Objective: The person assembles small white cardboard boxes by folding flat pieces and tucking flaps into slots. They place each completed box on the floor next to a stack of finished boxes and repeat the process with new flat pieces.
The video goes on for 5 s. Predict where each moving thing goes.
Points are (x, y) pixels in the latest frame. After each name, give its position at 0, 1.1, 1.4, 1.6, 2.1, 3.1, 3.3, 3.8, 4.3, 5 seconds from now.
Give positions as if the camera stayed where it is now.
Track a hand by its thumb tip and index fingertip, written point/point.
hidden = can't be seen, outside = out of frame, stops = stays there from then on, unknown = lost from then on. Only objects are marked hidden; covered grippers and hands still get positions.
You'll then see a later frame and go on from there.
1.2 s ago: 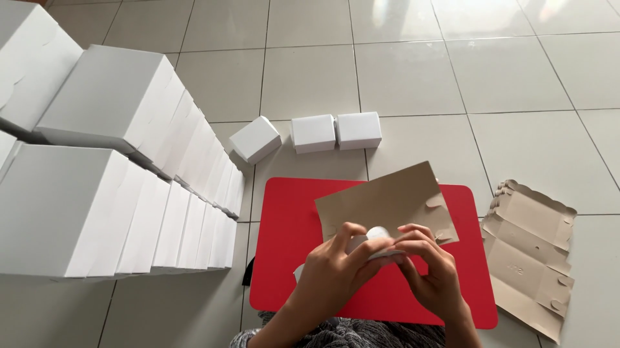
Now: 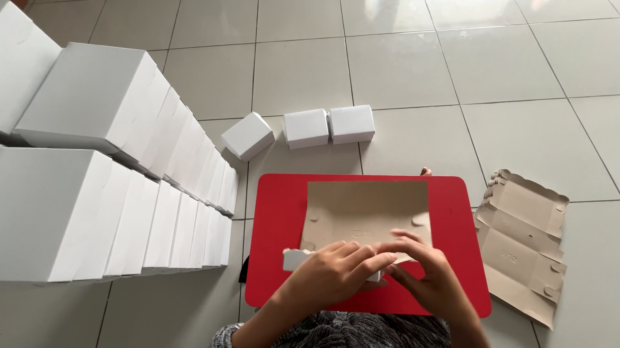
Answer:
white cardboard box blank with brown inside: (363, 227) (350, 218) (349, 216) (349, 218) (338, 220) (332, 219) (332, 218) (332, 223) (338, 221) (327, 221)
left hand: (382, 273)/(390, 256) (374, 281)/(369, 241) (367, 265)/(369, 232) (357, 256)/(366, 232) (369, 258)/(371, 242) (347, 254)/(346, 259) (354, 261)/(357, 259) (358, 268)/(365, 258) (368, 272)/(369, 257) (350, 260)/(361, 251)
right hand: (385, 267)/(380, 251) (416, 230)/(415, 217) (443, 213)/(455, 201) (441, 206)/(448, 191) (370, 265)/(376, 247) (376, 272)/(376, 268) (372, 267)/(373, 268) (373, 264)/(372, 263) (368, 261)/(377, 261) (362, 266)/(366, 257)

